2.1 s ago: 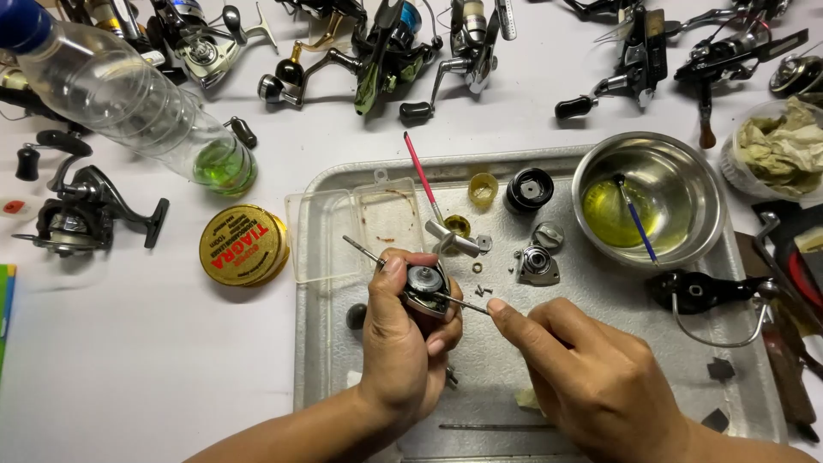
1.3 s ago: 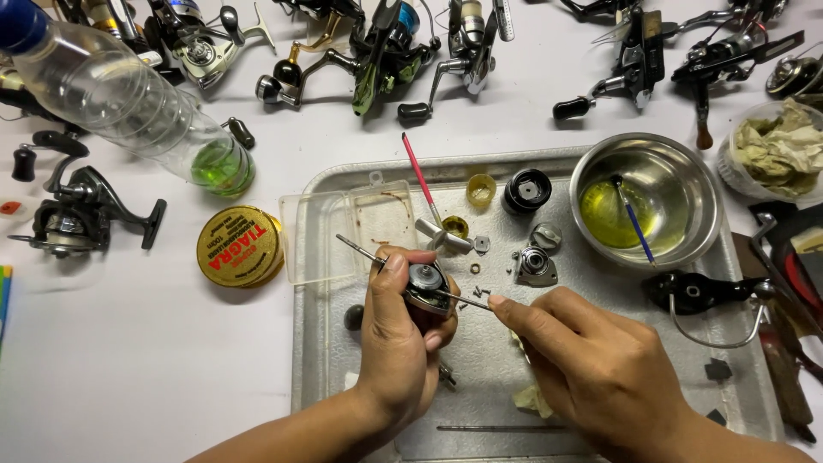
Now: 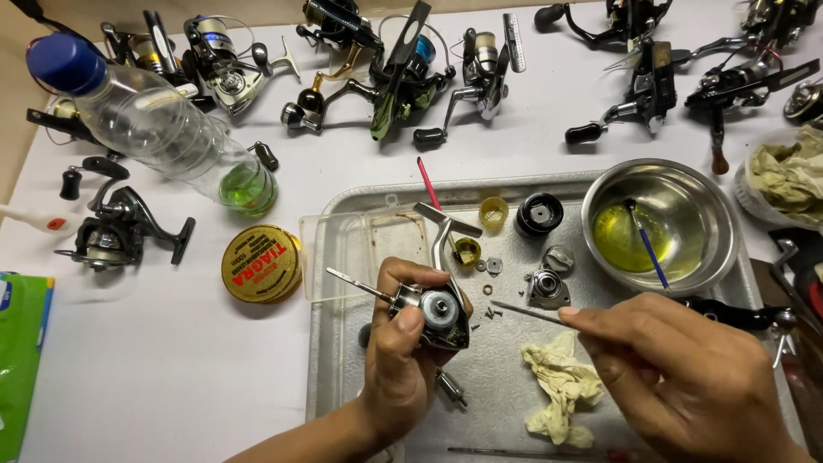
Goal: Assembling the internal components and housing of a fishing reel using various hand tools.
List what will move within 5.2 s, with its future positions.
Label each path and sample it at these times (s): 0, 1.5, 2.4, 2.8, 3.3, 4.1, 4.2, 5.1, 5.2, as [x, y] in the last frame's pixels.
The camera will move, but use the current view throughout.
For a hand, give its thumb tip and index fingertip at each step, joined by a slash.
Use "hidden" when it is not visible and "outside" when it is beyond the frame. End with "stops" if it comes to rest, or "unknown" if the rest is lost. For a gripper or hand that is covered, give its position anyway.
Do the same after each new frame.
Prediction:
silver and black fishing reel body: [437, 315] [511, 406] [516, 384] [500, 367] [485, 363] [515, 356] [515, 354] [512, 338] [512, 338]
screwdriver with purple-red handle: [558, 318] [613, 310] [636, 301] [630, 296] [621, 301] [560, 333] [563, 340] [592, 324] [590, 324]
left hand: [420, 313]/[435, 289] [536, 369]/[527, 405] [521, 341]/[535, 387] [496, 324]/[548, 366] [483, 312]/[517, 371] [515, 361]/[517, 351] [516, 357]/[514, 353] [517, 356]/[528, 319] [515, 354]/[526, 315]
right hand: [584, 344]/[567, 315] [567, 317]/[570, 334] [592, 309]/[596, 324] [590, 305]/[592, 318] [579, 315]/[580, 330] [541, 357]/[541, 358] [541, 357]/[547, 373] [552, 350]/[541, 337] [549, 354]/[537, 332]

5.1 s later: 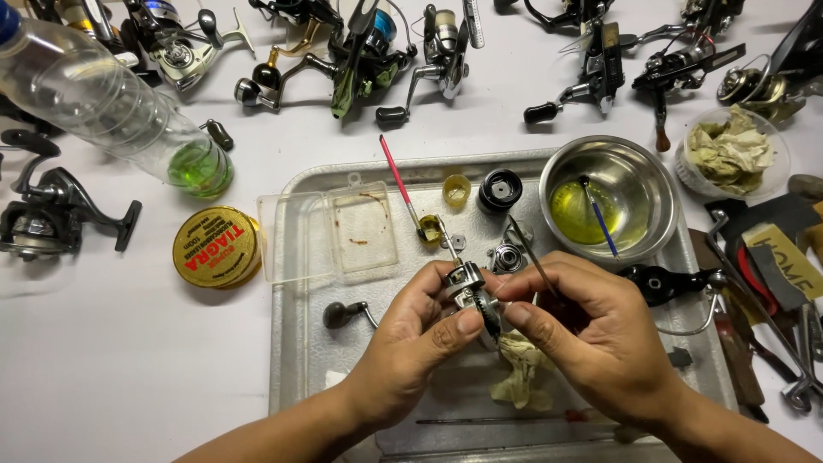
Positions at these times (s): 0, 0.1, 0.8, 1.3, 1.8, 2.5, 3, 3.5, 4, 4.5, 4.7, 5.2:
silver and black fishing reel body: [473, 301] [473, 301] [472, 296] [449, 303] [449, 309] [440, 297] [410, 282] [398, 302] [394, 304] [391, 305] [386, 305] [384, 309]
screwdriver with purple-red handle: [547, 283] [545, 283] [541, 283] [567, 277] [555, 275] [551, 272] [525, 278] [521, 288] [494, 327] [471, 329] [462, 331] [457, 331]
left hand: [477, 316]/[488, 284] [475, 314]/[487, 280] [454, 288]/[487, 277] [434, 297]/[476, 266] [440, 311]/[474, 267] [441, 314]/[425, 273] [382, 268]/[408, 261] [382, 251]/[399, 271] [383, 269]/[386, 226] [371, 261]/[401, 233] [365, 265]/[402, 265] [369, 266]/[388, 283]
right hand: [511, 310]/[500, 299] [508, 314]/[497, 295] [513, 306]/[491, 281] [527, 294]/[508, 276] [522, 301]/[509, 286] [554, 289]/[520, 259] [539, 296]/[521, 276] [531, 300]/[515, 293] [501, 336]/[495, 319] [481, 343]/[471, 324] [476, 346]/[463, 332] [471, 346]/[453, 341]

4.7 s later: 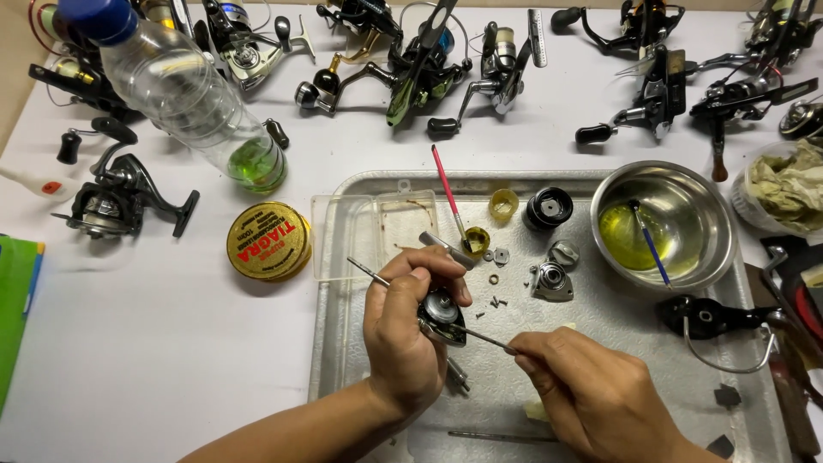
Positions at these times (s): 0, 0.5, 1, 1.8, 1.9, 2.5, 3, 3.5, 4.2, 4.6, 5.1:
silver and black fishing reel body: [440, 315] [439, 318] [433, 314] [431, 314] [428, 312] [421, 302] [420, 303] [422, 308] [428, 316] [434, 319] [425, 311]
screwdriver with purple-red handle: [509, 347] [503, 349] [495, 352] [503, 340] [497, 340] [506, 336] [492, 339] [489, 338] [490, 338] [498, 341] [485, 332]
left hand: [422, 274]/[458, 277] [426, 275]/[446, 294] [423, 274]/[431, 287] [419, 283]/[423, 291] [415, 280]/[419, 288] [410, 273]/[409, 274] [406, 270]/[409, 271] [404, 274]/[411, 279] [417, 280]/[416, 286] [423, 282]/[421, 292] [413, 276]/[414, 283]
right hand: [523, 364]/[511, 349] [516, 363]/[497, 356] [501, 362]/[484, 363] [521, 362]/[499, 333] [513, 360]/[492, 334] [523, 355]/[505, 331] [507, 358]/[489, 332] [502, 357]/[484, 330] [519, 361]/[493, 330] [531, 361]/[496, 330] [512, 356]/[483, 325]

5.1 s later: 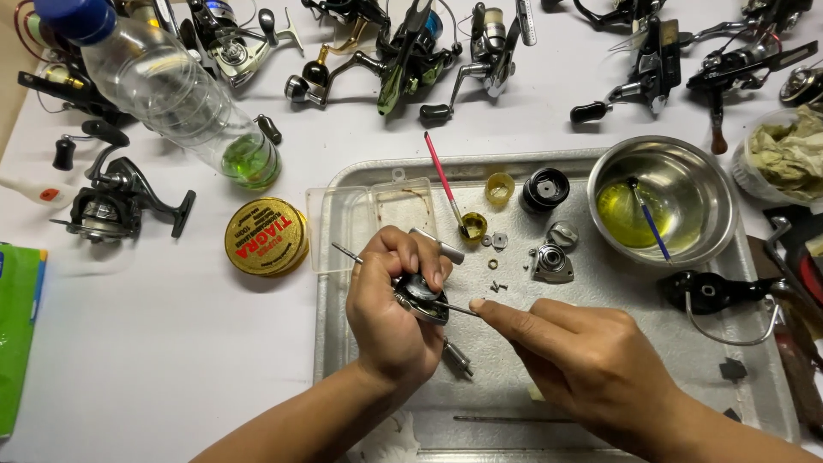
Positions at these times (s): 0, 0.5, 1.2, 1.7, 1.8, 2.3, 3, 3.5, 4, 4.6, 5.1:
silver and black fishing reel body: [420, 297] [431, 304] [417, 290] [418, 280] [417, 280] [409, 278] [440, 321] [462, 356] [502, 307] [495, 275] [507, 312]
screwdriver with purple-red handle: [476, 313] [505, 322] [518, 318] [544, 280] [547, 281] [532, 314] [544, 333] stops
small round metal cap: hidden hidden hidden hidden hidden hidden hidden hidden hidden [517, 275] [534, 318]
left hand: [407, 263]/[408, 270] [417, 267]/[418, 277] [393, 257]/[405, 247] [384, 234]/[405, 231] [395, 231]/[403, 228] [389, 246]/[384, 229] [430, 286]/[433, 258] [468, 344]/[492, 329] [496, 303]/[517, 252] [485, 284]/[508, 239] [514, 322]/[530, 282]
right hand: [510, 338]/[479, 309] [519, 341]/[493, 311] [531, 341]/[503, 317] [550, 309]/[528, 279] [552, 308]/[530, 278] [541, 330]/[537, 315] [532, 319]/[528, 315] [553, 295]/[554, 282] [584, 321]/[583, 295] [523, 440]/[506, 375] [536, 339]/[539, 324]

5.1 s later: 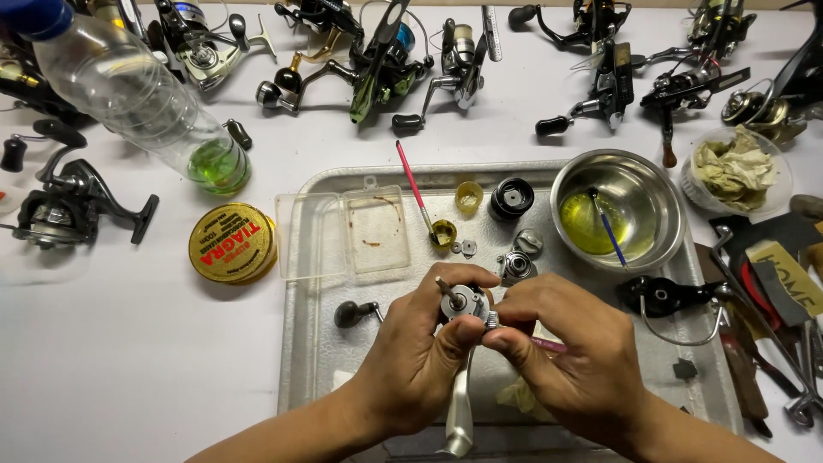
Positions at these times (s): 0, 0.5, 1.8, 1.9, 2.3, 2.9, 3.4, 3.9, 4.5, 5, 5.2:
silver and black fishing reel body: [465, 313] [469, 313] [445, 356] [446, 355] [444, 346] [435, 329] [411, 291] [373, 256] [394, 291] [414, 339] [413, 347]
screwdriver with purple-red handle: [538, 342] [538, 342] [538, 342] [538, 342] [538, 342] [538, 342] [538, 342] [538, 342] [500, 340] [563, 344] [609, 347]
small round metal cap: [492, 319] hidden [534, 368] [535, 370] [537, 361] [531, 357] [483, 349] [470, 369] [455, 392] stops
left hand: [469, 321]/[489, 284] [480, 316]/[493, 289] [403, 329]/[515, 299] [405, 327]/[515, 298] [403, 317]/[507, 288] [391, 292]/[494, 278] [361, 258]/[453, 241] [330, 237]/[381, 217] [376, 254]/[410, 264] [424, 307]/[446, 318] [427, 319]/[446, 325]
right hand: [493, 339]/[498, 325] [491, 336]/[501, 323] [542, 395]/[552, 356] [537, 396]/[552, 358] [531, 384]/[552, 358] [531, 379]/[547, 347] [479, 358]/[483, 345] [445, 401]/[461, 385] [516, 353]/[527, 338] [573, 361]/[573, 342] [616, 363]/[622, 337]

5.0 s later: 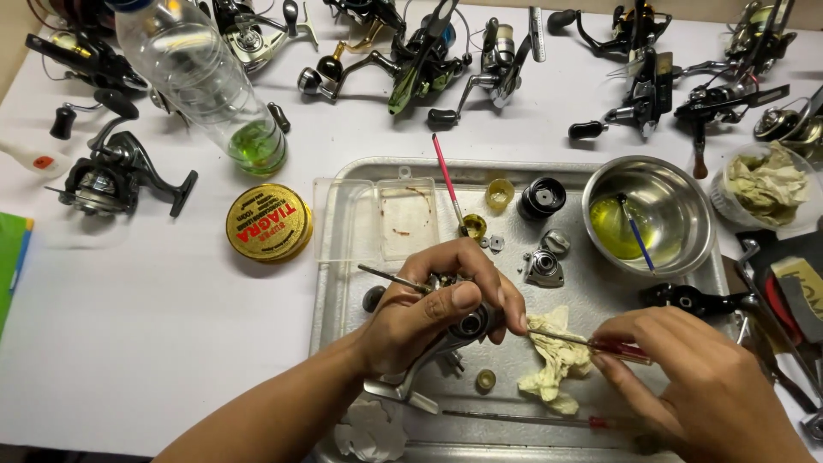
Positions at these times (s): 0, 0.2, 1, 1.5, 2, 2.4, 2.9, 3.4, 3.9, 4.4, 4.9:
silver and black fishing reel body: [463, 322] [462, 329] [469, 311] [466, 310] [470, 310] [468, 310] [473, 314] [470, 314] [441, 277] [442, 274] [451, 278]
screwdriver with purple-red handle: [592, 342] [641, 347] [665, 350] [616, 341] [675, 379] [630, 364] [604, 359] [679, 368] [640, 292] [611, 315] [575, 354]
left hand: [476, 291]/[493, 304] [479, 302]/[494, 310] [487, 275]/[498, 296] [485, 269]/[485, 297] [486, 273]/[486, 298] [485, 272]/[483, 296] [488, 276]/[485, 303] [488, 276]/[481, 298] [441, 240]/[448, 259] [440, 241]/[448, 254] [450, 244]/[459, 262]
right hand: [600, 359]/[600, 341] [644, 363]/[652, 338] [708, 345]/[676, 331] [669, 361]/[678, 331] [711, 400]/[680, 356] [687, 438]/[679, 361] [671, 361]/[572, 351] [695, 361]/[608, 323] [730, 300]/[724, 250] [628, 324]/[656, 309] [570, 373]/[570, 370]

